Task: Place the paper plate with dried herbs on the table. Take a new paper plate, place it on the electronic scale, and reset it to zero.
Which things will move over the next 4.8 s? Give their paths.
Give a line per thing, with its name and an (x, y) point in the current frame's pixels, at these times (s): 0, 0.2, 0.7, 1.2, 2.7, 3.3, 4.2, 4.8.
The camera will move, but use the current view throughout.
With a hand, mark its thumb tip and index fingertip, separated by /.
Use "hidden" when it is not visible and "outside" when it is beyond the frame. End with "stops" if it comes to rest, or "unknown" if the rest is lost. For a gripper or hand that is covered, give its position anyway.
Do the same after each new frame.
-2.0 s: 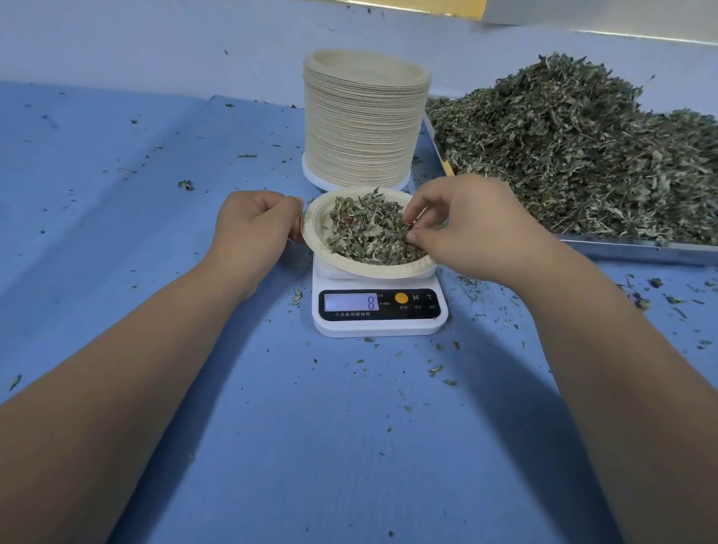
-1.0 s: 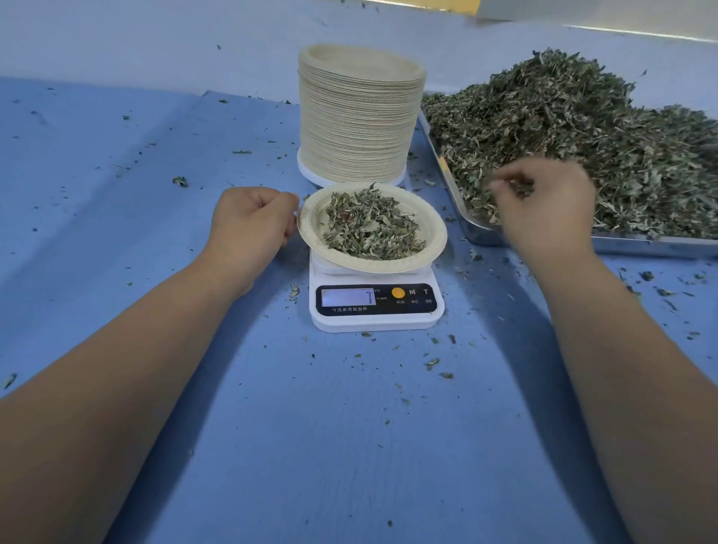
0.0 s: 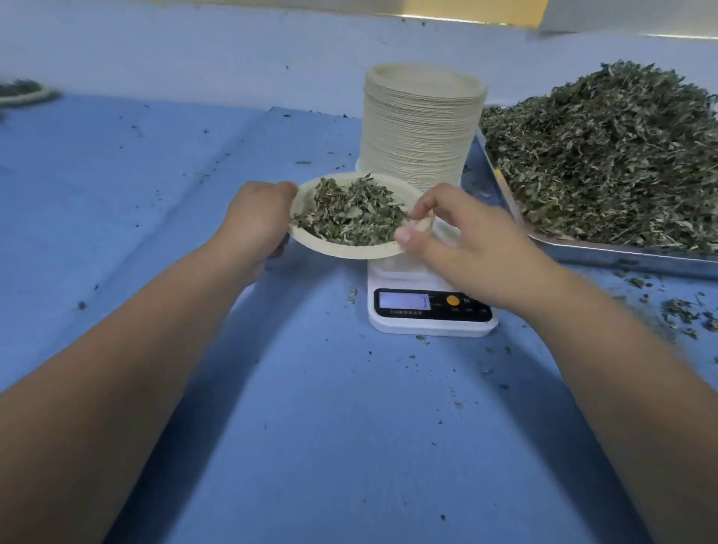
paper plate with dried herbs: (359, 215) (244, 232) outside outside hidden hidden hidden hidden
left hand: (290, 196)/(281, 209) (185, 209)/(173, 223) outside outside outside (272, 139)/(289, 165) (427, 100)/(472, 63) (430, 93)/(485, 63)
right hand: (399, 229)/(415, 224) (286, 275)/(307, 241) outside outside outside (294, 119)/(278, 112) (496, 215)/(517, 204) (493, 218)/(508, 204)

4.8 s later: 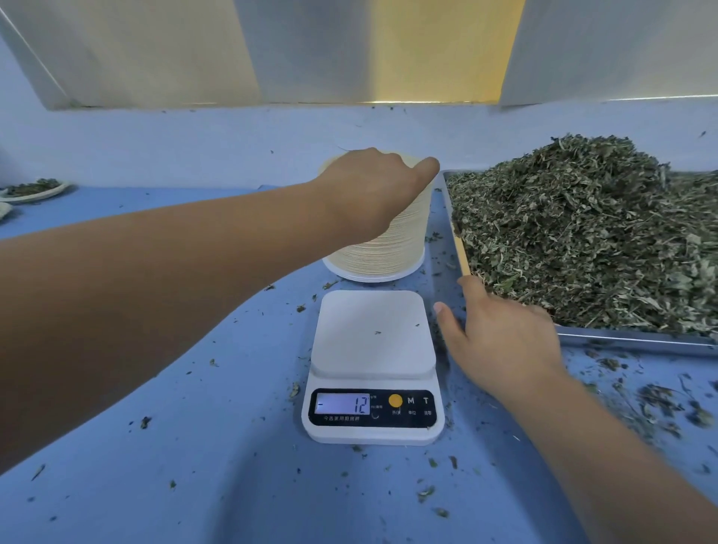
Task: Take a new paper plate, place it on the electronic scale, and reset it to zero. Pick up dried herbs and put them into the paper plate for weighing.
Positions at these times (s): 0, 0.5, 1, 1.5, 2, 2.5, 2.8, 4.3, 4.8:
beige paper plate: hidden (380, 167) (365, 217) (362, 318) (365, 326) stops
left hand: (368, 187)/(419, 156) (335, 173)/(358, 157) (302, 259)/(314, 243) (322, 309)/(315, 273) (279, 283)/(295, 263) (297, 275)/(314, 269) (303, 279)/(309, 283) (293, 282)/(315, 279) (296, 283)/(319, 276)
right hand: (442, 303)/(462, 283) (442, 304)/(463, 284) (444, 304)/(463, 272) (432, 327)/(421, 290) (462, 317)/(422, 269) (450, 308)/(446, 273) (471, 313)/(451, 273) (468, 279)/(494, 304) (472, 276)/(496, 306)

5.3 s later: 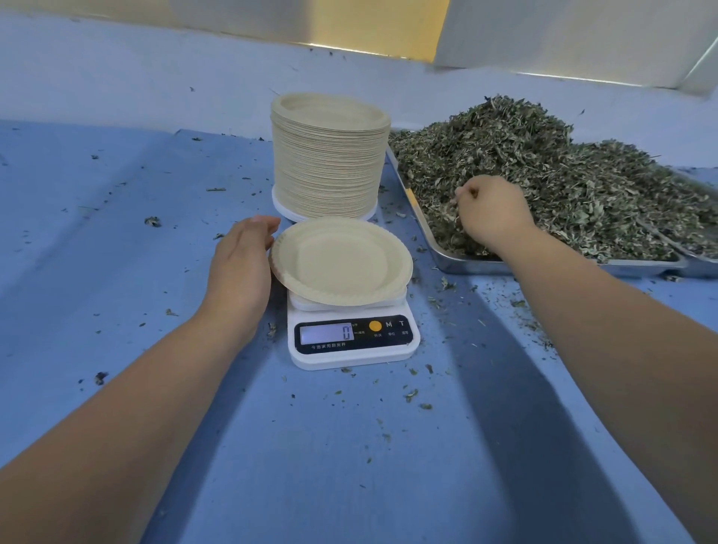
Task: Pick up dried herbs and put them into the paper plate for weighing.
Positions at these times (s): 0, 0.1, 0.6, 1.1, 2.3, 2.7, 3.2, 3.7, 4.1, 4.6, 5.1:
handful of dried herbs: hidden (464, 222) (393, 188) (341, 260) stops
left hand: (261, 224)/(285, 217) (265, 223)/(287, 218) (267, 228)/(285, 245) (265, 221)/(291, 223) (291, 227)/(313, 213) (276, 221)/(292, 201) (269, 222)/(284, 208) (268, 221)/(282, 207) (267, 220)/(282, 209) (260, 217)/(282, 209) (272, 216)/(286, 213)
right hand: (460, 190)/(460, 213) (456, 195)/(462, 221) (386, 140)/(370, 157) (331, 182)/(348, 211) (399, 204)/(387, 213) (435, 305)/(434, 308) (439, 316)/(413, 305) (460, 252)/(439, 222) (492, 254)/(466, 251) (479, 197)/(457, 198) (469, 196)/(449, 207)

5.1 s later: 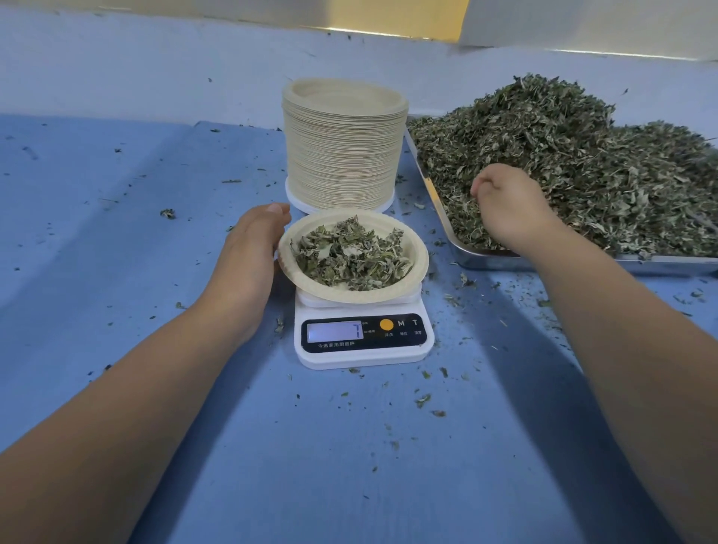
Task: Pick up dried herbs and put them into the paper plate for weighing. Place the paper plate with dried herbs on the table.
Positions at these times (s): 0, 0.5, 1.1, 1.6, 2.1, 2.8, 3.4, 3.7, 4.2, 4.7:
beige paper plate: (353, 256) (353, 256) (353, 256) (159, 230) outside outside outside outside outside outside
handful of dried herbs: (350, 255) (350, 255) (350, 255) (153, 230) outside outside outside outside outside outside
left hand: (280, 208)/(296, 205) (286, 211)/(309, 213) (287, 219)/(309, 215) (97, 223)/(115, 202) outside outside outside outside outside outside
right hand: (493, 185)/(471, 197) (474, 189)/(456, 180) (408, 232)/(404, 239) (186, 275)/(199, 239) outside outside outside outside outside outside

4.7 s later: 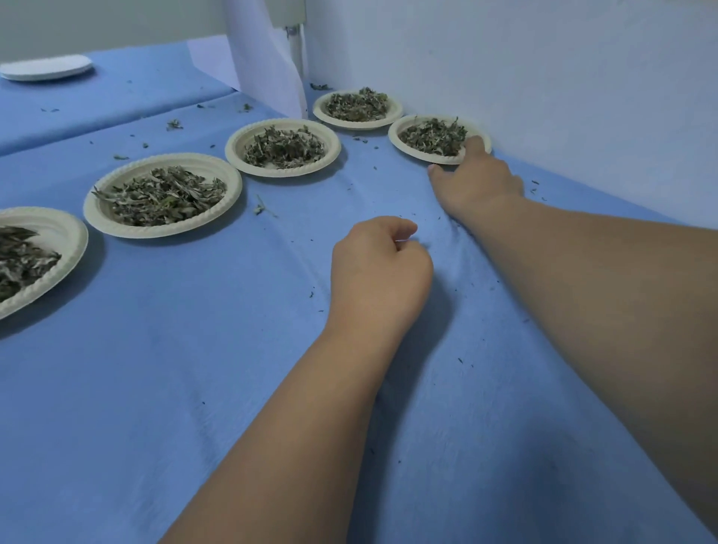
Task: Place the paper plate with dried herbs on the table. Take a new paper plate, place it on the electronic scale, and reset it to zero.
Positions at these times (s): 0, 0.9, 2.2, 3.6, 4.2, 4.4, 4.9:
beige paper plate: (440, 139) (481, 169) stops
handful of dried herbs: (433, 136) (467, 153) stops
left hand: (398, 245)/(411, 221) (609, 537)/(571, 501) unknown
right hand: (438, 167)/(469, 150) outside/(671, 465) unknown

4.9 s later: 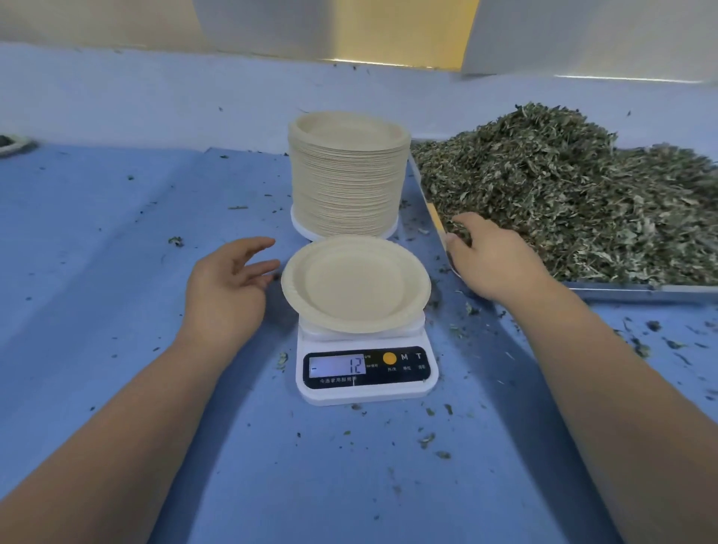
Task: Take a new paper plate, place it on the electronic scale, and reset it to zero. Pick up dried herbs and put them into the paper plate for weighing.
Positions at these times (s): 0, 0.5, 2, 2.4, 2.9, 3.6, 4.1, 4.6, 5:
handful of dried herbs: hidden hidden hidden hidden hidden (474, 234) (468, 204) (337, 277) (356, 276)
left hand: (254, 281)/(270, 245) (253, 250)/(258, 235) (398, 359)/(423, 360) (397, 362)/(418, 372) (408, 347)/(427, 366) (283, 256)/(289, 234) (293, 261)/(272, 264) (291, 258)/(294, 238) (291, 258)/(298, 230)
right hand: (450, 232)/(456, 216) (430, 228)/(454, 241) (445, 239)/(468, 268) (445, 239)/(464, 263) (448, 239)/(467, 264) (468, 232)/(482, 257) (458, 193)/(474, 223) (314, 244)/(340, 247) (357, 237)/(354, 230)

